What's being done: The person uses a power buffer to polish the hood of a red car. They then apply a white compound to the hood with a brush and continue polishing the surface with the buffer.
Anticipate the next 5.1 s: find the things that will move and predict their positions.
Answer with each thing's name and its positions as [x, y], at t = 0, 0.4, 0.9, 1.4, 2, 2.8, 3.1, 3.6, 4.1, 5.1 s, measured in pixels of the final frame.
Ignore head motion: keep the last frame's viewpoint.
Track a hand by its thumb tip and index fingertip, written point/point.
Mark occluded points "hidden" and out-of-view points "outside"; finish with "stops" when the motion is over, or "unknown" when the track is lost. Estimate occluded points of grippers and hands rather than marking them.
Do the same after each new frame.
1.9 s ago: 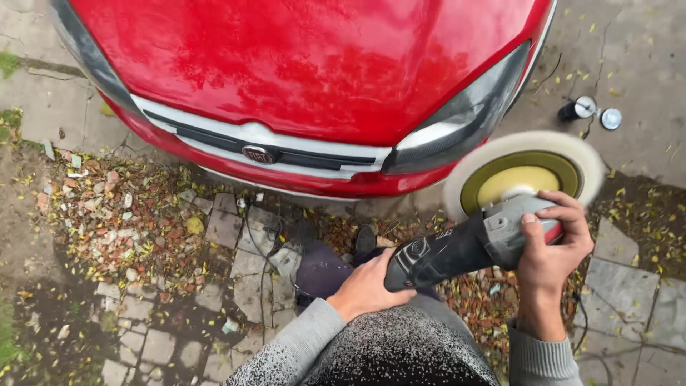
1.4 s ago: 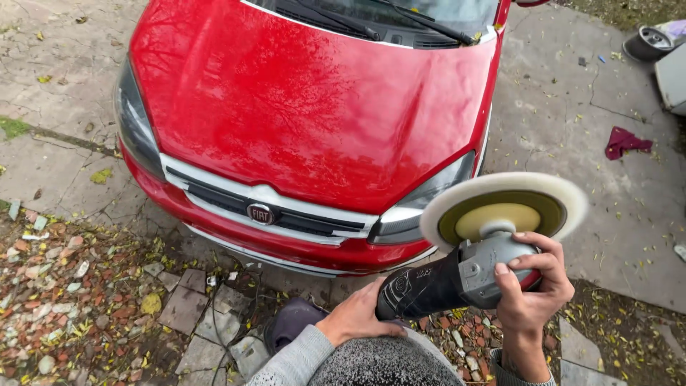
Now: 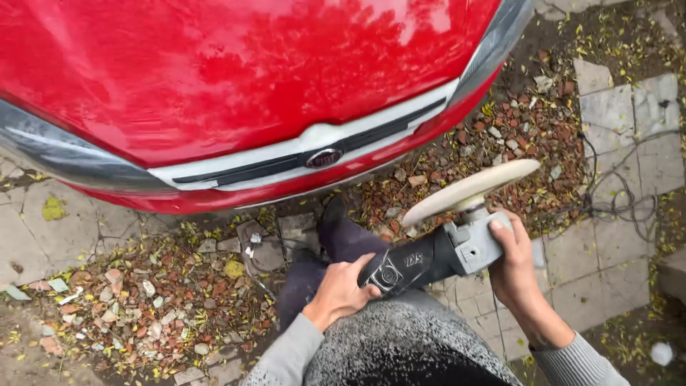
power buffer with white wool pad: [456, 244] [438, 230] [255, 286] [179, 299] [153, 291] outside [335, 368] [382, 249] [405, 215] [404, 220]
left hand: [382, 297]/[372, 255] [345, 259]/[348, 231] [139, 271]/[194, 245] [64, 272]/[143, 252] [38, 242]/[131, 241] outside/[264, 383] [303, 359]/[320, 334] [363, 257]/[358, 241] [389, 225]/[386, 206] [608, 233]/[605, 214]
right hand: [500, 225]/[492, 213] [477, 215]/[480, 205] [279, 289]/[303, 283] [201, 310]/[234, 306] [177, 310]/[216, 306] outside outside [389, 281]/[403, 283] [414, 244]/[427, 241] [650, 240]/[670, 216]

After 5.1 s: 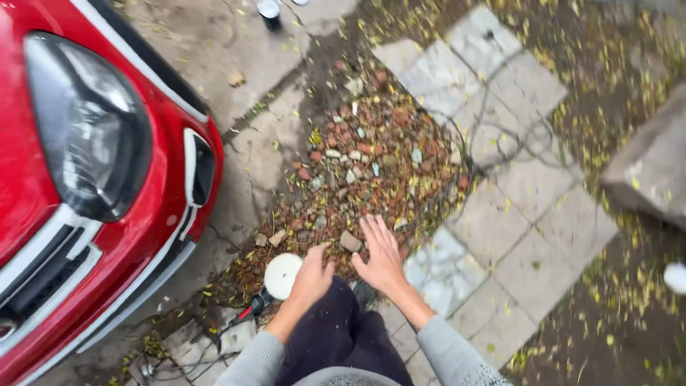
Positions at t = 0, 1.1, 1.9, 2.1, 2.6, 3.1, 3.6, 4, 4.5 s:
black tub of white compound: [269, 12] [269, 12] [269, 12] [269, 12] [267, 10] outside outside outside [56, 42]
black-handled paintbrush: hidden [269, 19] [269, 19] [269, 19] [271, 17] [244, 5] outside [177, 50] [10, 114]
left hand: [330, 259]/[325, 238] outside outside outside [262, 11]/[260, 7] outside outside [166, 10]/[160, 16] outside
right hand: [354, 253]/[363, 217] outside outside outside [278, 26]/[277, 8] [267, 14]/outside outside outside [130, 76]/[16, 17]

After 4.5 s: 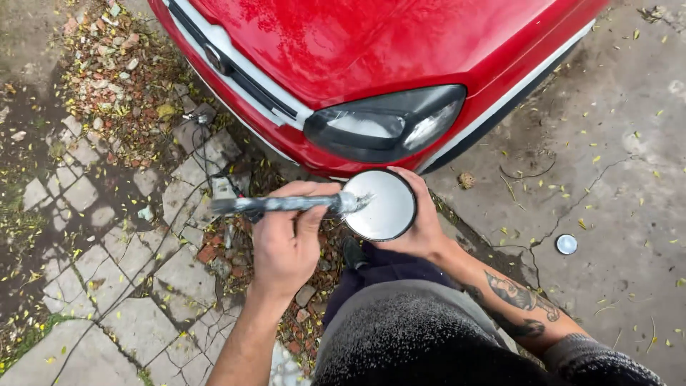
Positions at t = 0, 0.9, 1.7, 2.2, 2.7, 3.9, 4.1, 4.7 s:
black tub of white compound: [378, 205] [343, 37] [350, 47] [366, 52] [391, 63] outside outside outside
black-handled paintbrush: [295, 204] outside outside outside outside outside outside outside
left hand: [322, 202]/[318, 184] outside outside outside outside outside outside outside
right hand: [370, 233]/[402, 167] [328, 68]/outside [316, 53]/[383, 38] [333, 53]/[404, 39] [356, 63]/[430, 52] outside outside [320, 6]/outside

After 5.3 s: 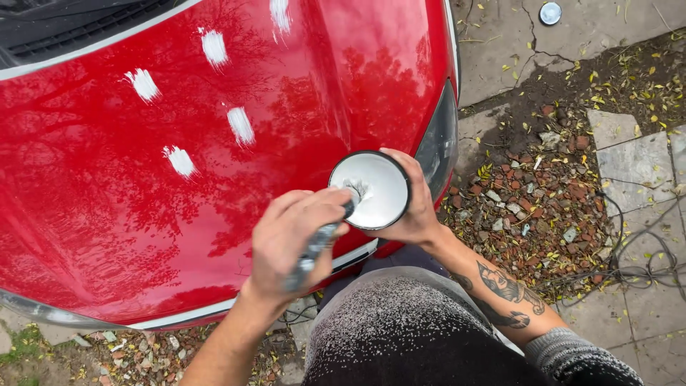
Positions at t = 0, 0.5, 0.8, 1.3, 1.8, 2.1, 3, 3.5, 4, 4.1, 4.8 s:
black tub of white compound: [370, 190] [379, 185] [402, 184] [427, 189] [403, 211] [378, 229] [300, 286] [338, 269] [364, 259] [361, 256] [389, 234]
black-handled paintbrush: [325, 236] [252, 92] [290, 66] [315, 157] [247, 196] [199, 238] [277, 344] [175, 249] [193, 301] [214, 296] [295, 267]
left hand: [337, 216]/[330, 205] [263, 97]/[262, 86] [294, 72]/[294, 64] [318, 155]/[316, 145] [249, 198]/[249, 188] [207, 231]/[210, 222] [295, 340]/[281, 332] [180, 249]/[176, 237] [196, 296]/[196, 288] [214, 295]/[214, 288] [295, 272]/[296, 264]
right hand: [357, 223]/[397, 154] [366, 218]/[402, 151] [384, 216]/[432, 151] [406, 221]/[451, 156] [389, 244]/[419, 178] [368, 261]/[392, 197] [314, 311]/[301, 261] [340, 292]/[339, 241] [358, 288]/[373, 231] [356, 288]/[371, 229] [381, 268]/[403, 208]

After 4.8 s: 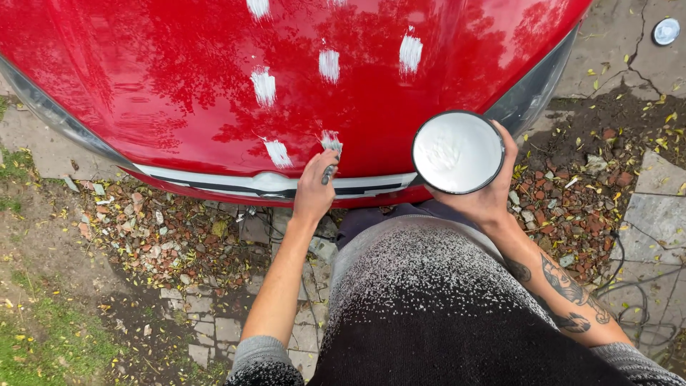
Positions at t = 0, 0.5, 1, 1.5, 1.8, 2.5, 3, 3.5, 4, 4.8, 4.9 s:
black tub of white compound: [459, 152] [500, 157] [499, 159] [547, 160] [551, 166] [514, 182] [567, 172] [651, 226] outside outside outside
black-handled paintbrush: [330, 164] [378, 169] [425, 175] [394, 150] [359, 198] [300, 213] [404, 244] [538, 335] outside outside outside
left hand: [329, 169]/[333, 160] [390, 166]/[383, 159] [439, 174]/[432, 169] [393, 151]/[395, 142] [362, 192]/[355, 195] [301, 210]/[304, 221] [403, 241]/[394, 244] [556, 339]/[547, 322] outside outside outside
right hand: [429, 188]/[492, 125] [469, 182]/[549, 125] [474, 192]/[546, 131] [514, 188]/[593, 130] [515, 190]/[592, 133] [485, 211]/[548, 155] [539, 201]/[599, 134] [650, 249]/[645, 182] [601, 385]/[565, 377] outside [466, 382]/[440, 381]

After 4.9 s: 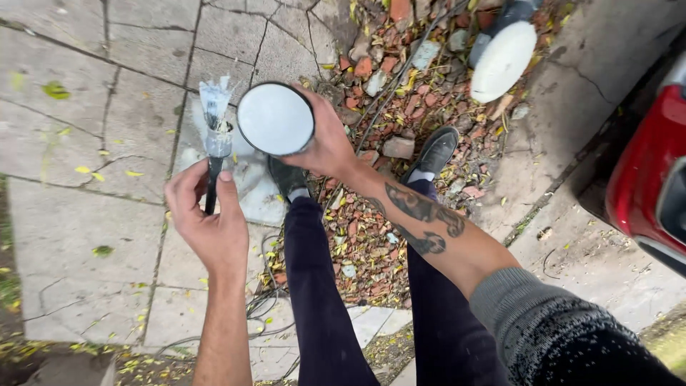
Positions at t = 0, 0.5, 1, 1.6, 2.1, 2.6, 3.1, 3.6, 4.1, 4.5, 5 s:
power buffer with white wool pad: [506, 51] [506, 51] [506, 51] [506, 51] [506, 51] [468, 49] outside hidden outside outside outside
black tub of white compound: [275, 120] [257, 87] [254, 84] [254, 84] [254, 84] [254, 84] [254, 84] hidden hidden hidden hidden
black-handled paintbrush: [217, 148] [245, 99] [266, 89] [283, 87] [283, 87] [283, 87] [283, 87] hidden hidden hidden hidden
left hand: [230, 174]/[216, 162] [247, 115]/[240, 105] [261, 114]/[251, 100] [389, 99]/[398, 88] [464, 47]/[472, 42] [468, 25]/[470, 32] outside unknown
right hand: [283, 158]/[301, 87] [276, 109]/[282, 71] [432, 103]/[436, 99] [470, 90]/[456, 96] [507, 180]/[498, 184] [533, 54]/[534, 63] outside/[675, 90] unknown

